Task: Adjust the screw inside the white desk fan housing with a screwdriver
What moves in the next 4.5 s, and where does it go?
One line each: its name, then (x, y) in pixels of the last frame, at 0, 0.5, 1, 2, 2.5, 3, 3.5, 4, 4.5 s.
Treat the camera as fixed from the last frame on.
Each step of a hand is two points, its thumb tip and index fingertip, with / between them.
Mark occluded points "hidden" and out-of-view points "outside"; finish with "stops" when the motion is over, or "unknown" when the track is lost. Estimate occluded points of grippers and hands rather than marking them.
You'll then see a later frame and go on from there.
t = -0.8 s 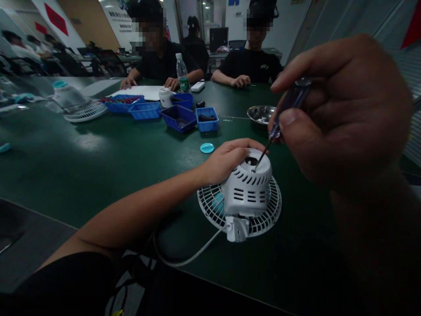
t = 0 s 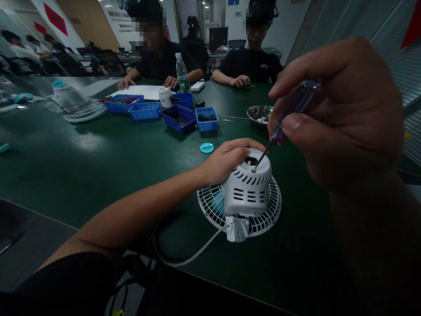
right hand: (285, 107)/(255, 98) (263, 115)/(258, 96) (280, 110)/(258, 85) (285, 109)/(259, 97) (267, 118)/(263, 94) (272, 108)/(262, 95) (265, 115)/(258, 95) (288, 109)/(262, 99) (275, 115)/(263, 98)

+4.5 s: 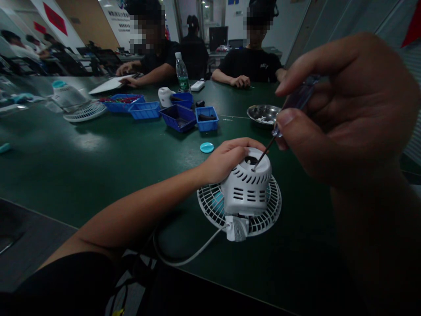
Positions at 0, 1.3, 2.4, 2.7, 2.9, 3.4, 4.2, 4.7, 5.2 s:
right hand: (275, 112)/(263, 95) (286, 103)/(259, 89) (272, 110)/(260, 91) (283, 113)/(261, 94) (285, 109)/(258, 89) (271, 112)/(258, 92) (280, 109)/(258, 92) (280, 110)/(259, 95) (274, 118)/(260, 86)

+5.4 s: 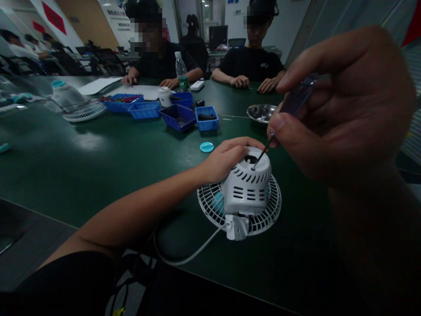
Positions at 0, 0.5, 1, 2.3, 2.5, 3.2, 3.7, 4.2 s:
screwdriver with clear purple handle: (287, 109) (289, 111) (296, 110) (292, 110) (301, 111) (285, 110) (291, 109) (287, 109)
right hand: (266, 118)/(260, 88) (280, 108)/(256, 87) (270, 111)/(259, 98) (275, 109)/(269, 94) (282, 105)/(266, 104) (280, 107)/(266, 88) (275, 106)/(261, 95) (275, 110)/(264, 94)

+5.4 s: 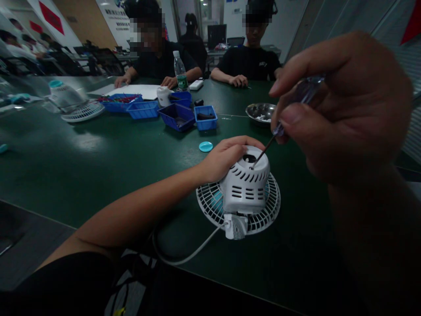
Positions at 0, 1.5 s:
right hand: (279, 106)/(257, 96) (268, 106)/(259, 92)

